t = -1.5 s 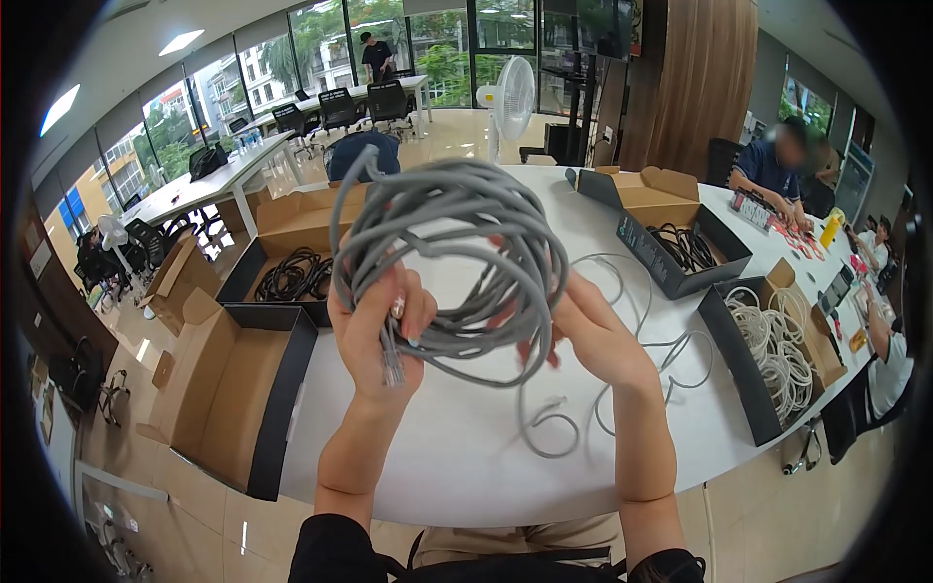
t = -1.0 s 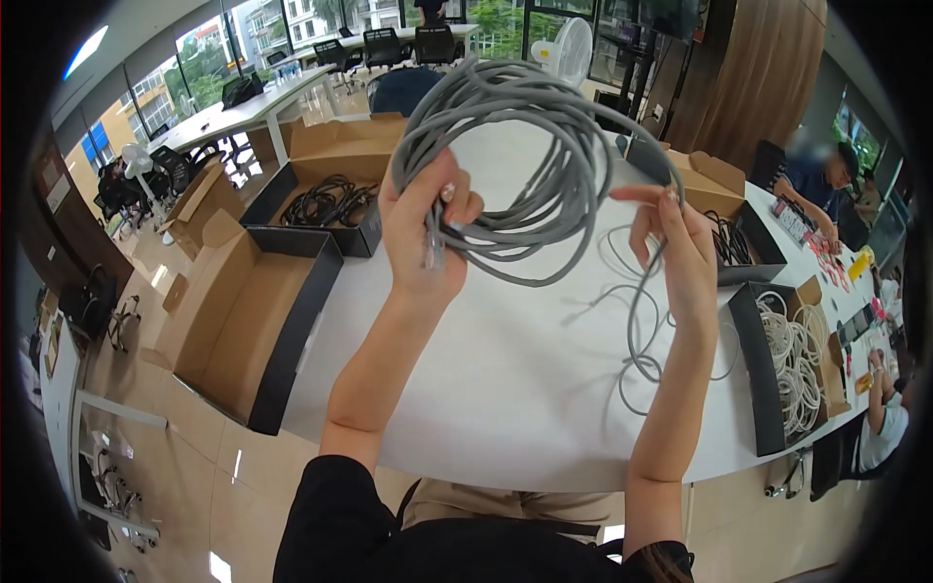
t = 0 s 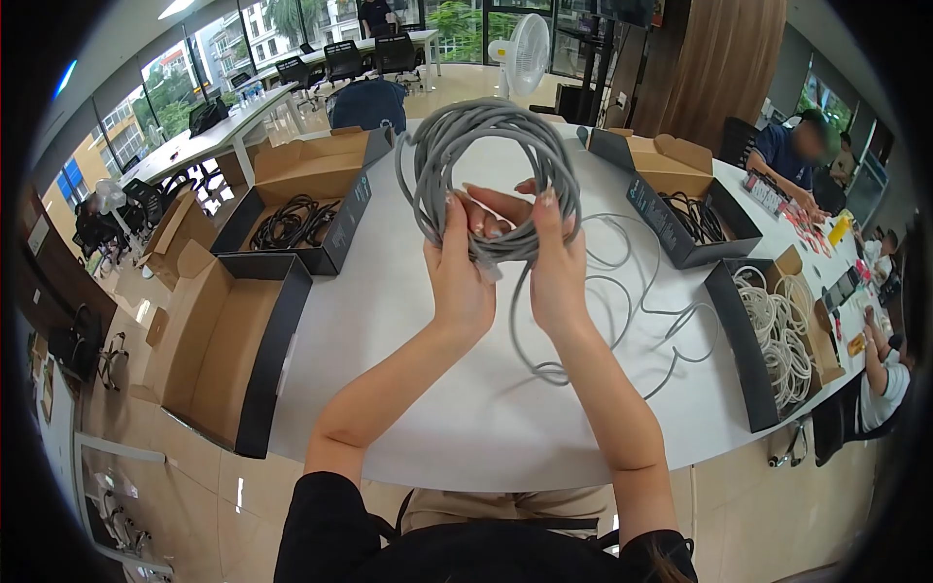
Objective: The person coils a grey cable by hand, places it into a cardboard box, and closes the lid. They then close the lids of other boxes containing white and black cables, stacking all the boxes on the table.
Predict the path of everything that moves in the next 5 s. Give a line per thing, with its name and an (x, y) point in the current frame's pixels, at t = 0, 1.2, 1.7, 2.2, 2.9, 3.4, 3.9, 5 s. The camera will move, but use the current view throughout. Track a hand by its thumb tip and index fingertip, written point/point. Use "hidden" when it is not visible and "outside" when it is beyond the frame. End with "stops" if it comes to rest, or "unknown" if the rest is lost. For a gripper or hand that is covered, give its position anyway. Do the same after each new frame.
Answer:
long grey coiled cable: (491, 182) (441, 165) (415, 154) (495, 180) (525, 216) (535, 246) (521, 310) (459, 185)
left hand: (446, 198)/(477, 184) (386, 137)/(403, 152) (341, 145)/(385, 132) (441, 195)/(480, 186) (508, 206)/(488, 155) (517, 262)/(511, 172) (523, 316)/(546, 225) (379, 143)/(424, 146)
right hand: (540, 193)/(519, 190) (580, 249)/(581, 237) (567, 176)/(547, 188) (500, 216)/(530, 188) (549, 219)/(552, 206) (548, 251)/(561, 222) (541, 297)/(547, 236) (575, 177)/(549, 162)

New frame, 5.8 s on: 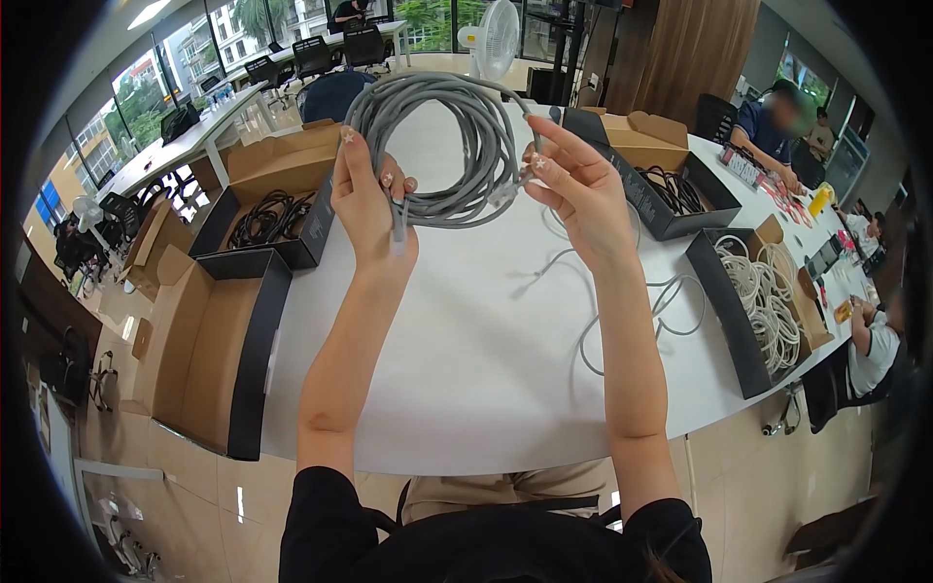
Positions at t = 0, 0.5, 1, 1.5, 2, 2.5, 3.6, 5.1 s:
long grey coiled cable: (433, 150) (435, 152) (443, 154) (450, 168) (457, 163) (457, 172) (442, 159) (456, 161)
left hand: (346, 133)/(378, 136) (345, 128)/(383, 131) (365, 144)/(390, 185) (394, 150)/(438, 145) (373, 156)/(409, 170) (351, 137)/(412, 142) (344, 148)/(399, 154) (400, 152)/(407, 138)
right hand: (540, 161)/(530, 124) (562, 158)/(535, 122) (487, 199)/(503, 135) (473, 191)/(469, 182) (534, 160)/(496, 144) (618, 133)/(614, 110) (477, 204)/(482, 189) (485, 200)/(515, 144)

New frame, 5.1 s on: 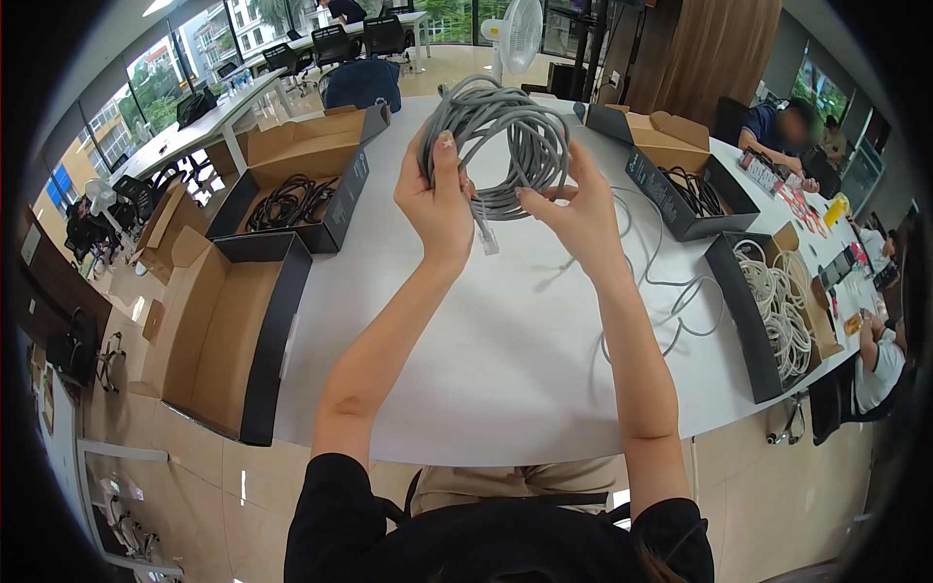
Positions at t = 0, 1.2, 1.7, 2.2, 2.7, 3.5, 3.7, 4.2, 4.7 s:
long grey coiled cable: (496, 150) (486, 154) (496, 162) (524, 182) (519, 178) (534, 178) (536, 177) (567, 178) (451, 156)
left hand: (442, 137)/(447, 124) (455, 134)/(457, 132) (441, 124)/(460, 143) (480, 147)/(497, 162) (481, 148)/(495, 149) (487, 147)/(517, 143) (487, 147)/(516, 160) (544, 186)/(529, 126) (416, 136)/(402, 121)
right hand: (523, 190)/(552, 137) (494, 204)/(508, 195) (602, 141)/(581, 140) (588, 148)/(594, 142) (527, 175)/(571, 123) (557, 169)/(551, 169) (559, 170)/(556, 171) (576, 176)/(569, 165) (604, 161)/(602, 103)

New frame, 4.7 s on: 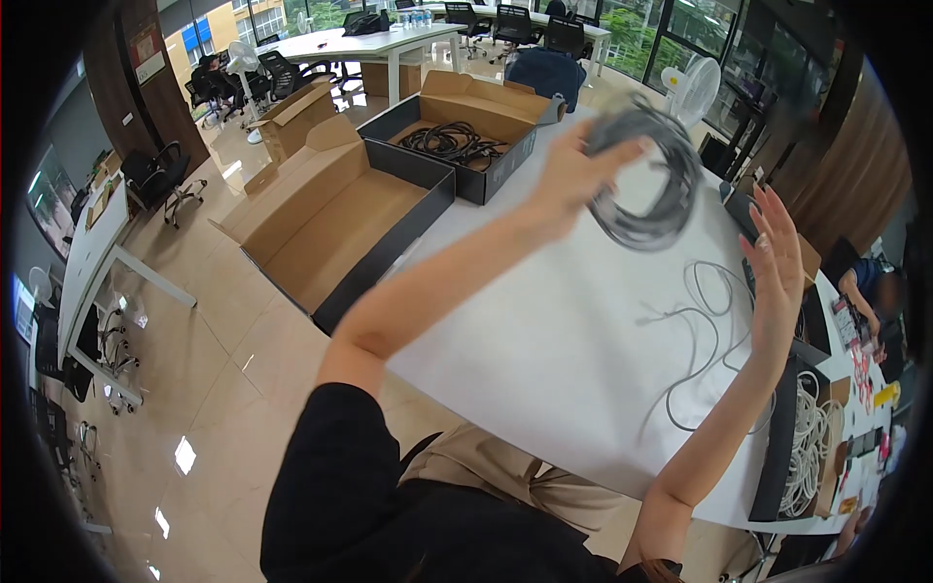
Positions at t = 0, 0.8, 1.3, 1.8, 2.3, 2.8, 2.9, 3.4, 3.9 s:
long grey coiled cable: (643, 175) (384, 193) (404, 190) stops
short grey network cable: (710, 343) (710, 343) (710, 343) (732, 313) (769, 295) (781, 300) (779, 301) (762, 281) (742, 275)
left hand: (643, 146)/(628, 128) (377, 174)/(373, 173) (374, 119)/(380, 110) (635, 296)/(638, 244) (716, 170)/(709, 160) (728, 185)/(736, 200) (743, 208)/(744, 196) (746, 205)/(750, 201) (723, 163)/(739, 160)
right hand: (761, 236)/(771, 194) (699, 323)/(699, 290) (707, 461)/(720, 430) (781, 278)/(773, 274) (856, 283)/(853, 269) (844, 299)/(845, 288) (826, 288)/(828, 276) (822, 272)/(823, 261) (788, 294)/(793, 283)

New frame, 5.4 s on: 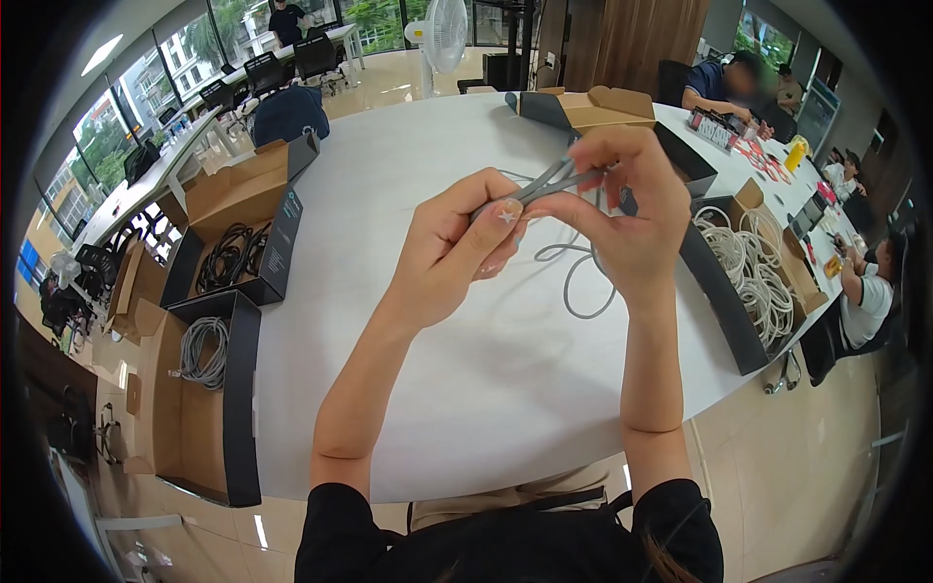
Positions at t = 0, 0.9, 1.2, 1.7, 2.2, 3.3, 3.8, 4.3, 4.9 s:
short grey network cable: (561, 211) (558, 272) (548, 271) (547, 282) (533, 286) (472, 211) (528, 215) (500, 228) (540, 268)
left hand: (506, 195)/(521, 227) (478, 174)/(500, 238) (471, 177)/(478, 233) (496, 223)/(506, 257) (497, 201)/(503, 228) (343, 143)/(360, 137) (519, 209)/(531, 187) (489, 199)/(490, 170) (525, 300)/(537, 272)
right hand: (531, 198)/(574, 174) (586, 176)/(584, 223) (569, 169)/(580, 229) (614, 175)/(595, 223) (517, 188)/(536, 227) (551, 234)/(549, 218) (556, 247)/(563, 229) (537, 263)/(547, 248) (530, 291)/(545, 167)

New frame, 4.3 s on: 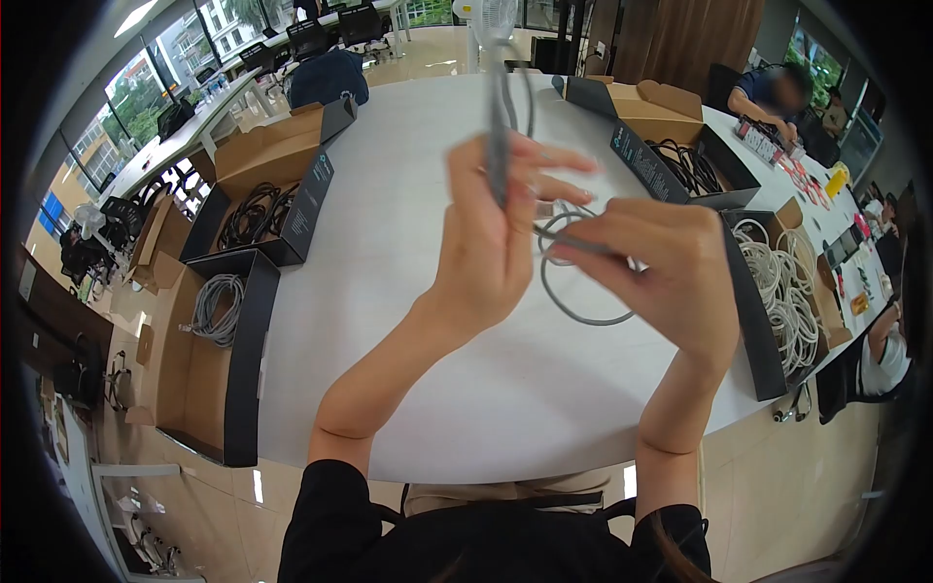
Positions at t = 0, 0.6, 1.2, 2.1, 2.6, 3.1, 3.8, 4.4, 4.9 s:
short grey network cable: (536, 211) (578, 263) (607, 282) (366, 139) (389, 127) (508, 189) (496, 201) (423, 159) (480, 165)
left hand: (528, 178)/(531, 145) (557, 300)/(573, 267) (540, 227)/(605, 241) (228, 110)/(242, 134) (270, 93)/(299, 93) (474, 116)/(502, 153) (300, 194)/(356, 255) (426, 111)/(419, 94) (521, 160)/(523, 143)
right hand: (573, 256)/(586, 240) (563, 287)/(594, 149) (634, 187)/(630, 203) (501, 314)/(489, 290) (667, 310)/(644, 271) (641, 217)/(632, 205) (787, 145)/(777, 132) (545, 198)/(557, 192) (820, 509)/(686, 468)

